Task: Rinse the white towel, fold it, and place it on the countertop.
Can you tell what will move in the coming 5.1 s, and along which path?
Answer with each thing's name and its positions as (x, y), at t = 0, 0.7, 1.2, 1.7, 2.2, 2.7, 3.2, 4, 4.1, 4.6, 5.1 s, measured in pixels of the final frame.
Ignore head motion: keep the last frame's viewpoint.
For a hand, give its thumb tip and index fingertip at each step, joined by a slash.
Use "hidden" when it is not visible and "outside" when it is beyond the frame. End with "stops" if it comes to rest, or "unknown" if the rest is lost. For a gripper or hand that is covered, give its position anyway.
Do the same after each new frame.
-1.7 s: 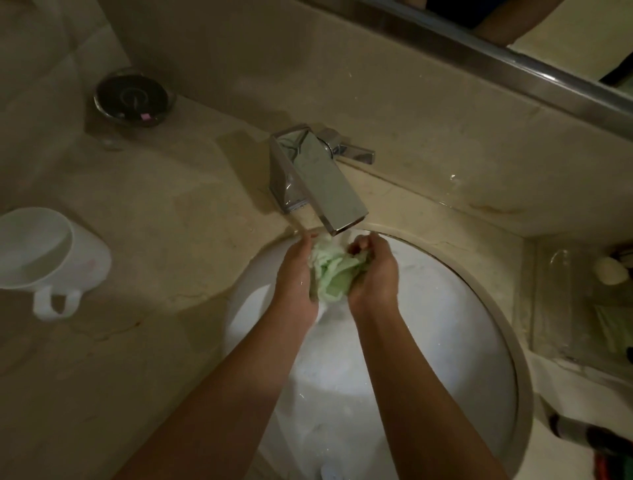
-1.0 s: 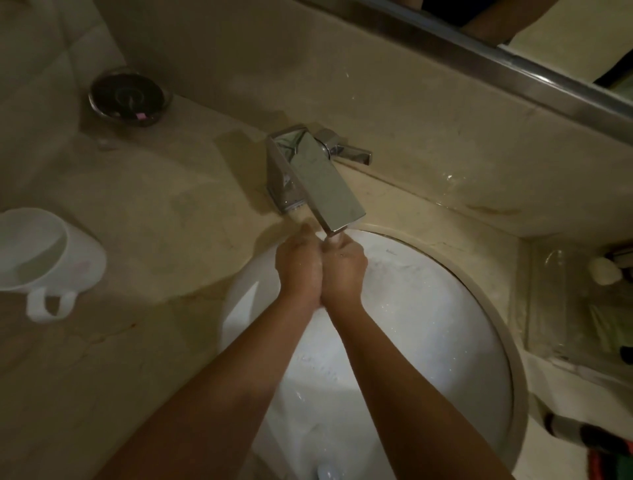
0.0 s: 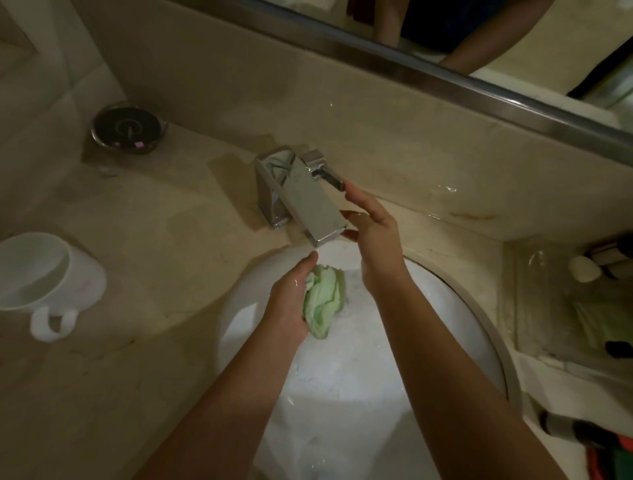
white towel: (323, 299) (403, 428) (402, 400) (401, 376) (432, 421) (453, 464) outside outside outside outside outside
chrome faucet handle: (329, 175) (341, 186) stops
left hand: (324, 253)/(331, 266) (444, 440)/(427, 383) (398, 327)/(398, 370) (390, 345)/(383, 340) (461, 397)/(426, 378) outside/(452, 419) outside outside outside (425, 401)/(495, 447) (373, 403)/(443, 464)
right hand: (354, 214)/(342, 186) (390, 394)/(368, 386) (378, 337)/(366, 344) (425, 362)/(405, 347) (469, 397)/(442, 412) (525, 375)/(512, 413) (624, 409)/(599, 442) (579, 465)/(529, 472) (594, 450)/(533, 463) outside outside/(588, 416)

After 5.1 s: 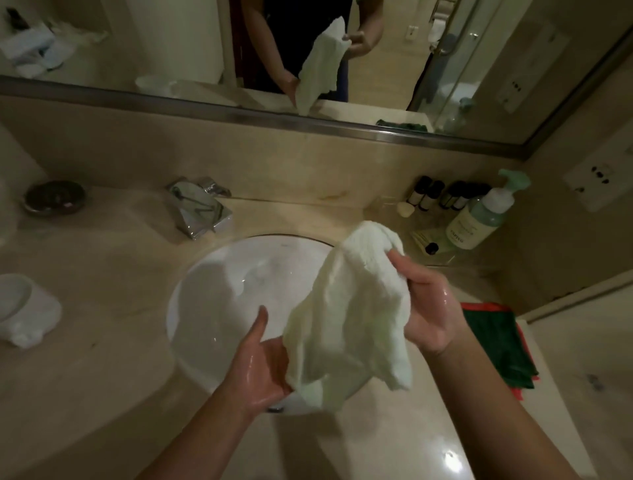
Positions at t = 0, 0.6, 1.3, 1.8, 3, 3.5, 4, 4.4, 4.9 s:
white towel: (351, 312) (341, 296) (334, 258) (337, 255) (317, 276) (311, 310) (299, 295) (308, 303) (326, 315)
left hand: (268, 306)/(320, 330) (252, 286)/(254, 253) (233, 231)/(225, 207) (223, 220)/(213, 186) (316, 287)/(313, 236) (302, 288)/(302, 242) (278, 271)/(274, 219) (286, 296)/(281, 249) (349, 295)/(330, 297)
right hand: (371, 256)/(346, 253) (420, 249)/(416, 266) (437, 244)/(430, 238) (463, 235)/(441, 240) (320, 312)/(314, 281) (347, 298)/(347, 281) (339, 296)/(341, 293) (317, 282)/(321, 277) (329, 343)/(338, 300)

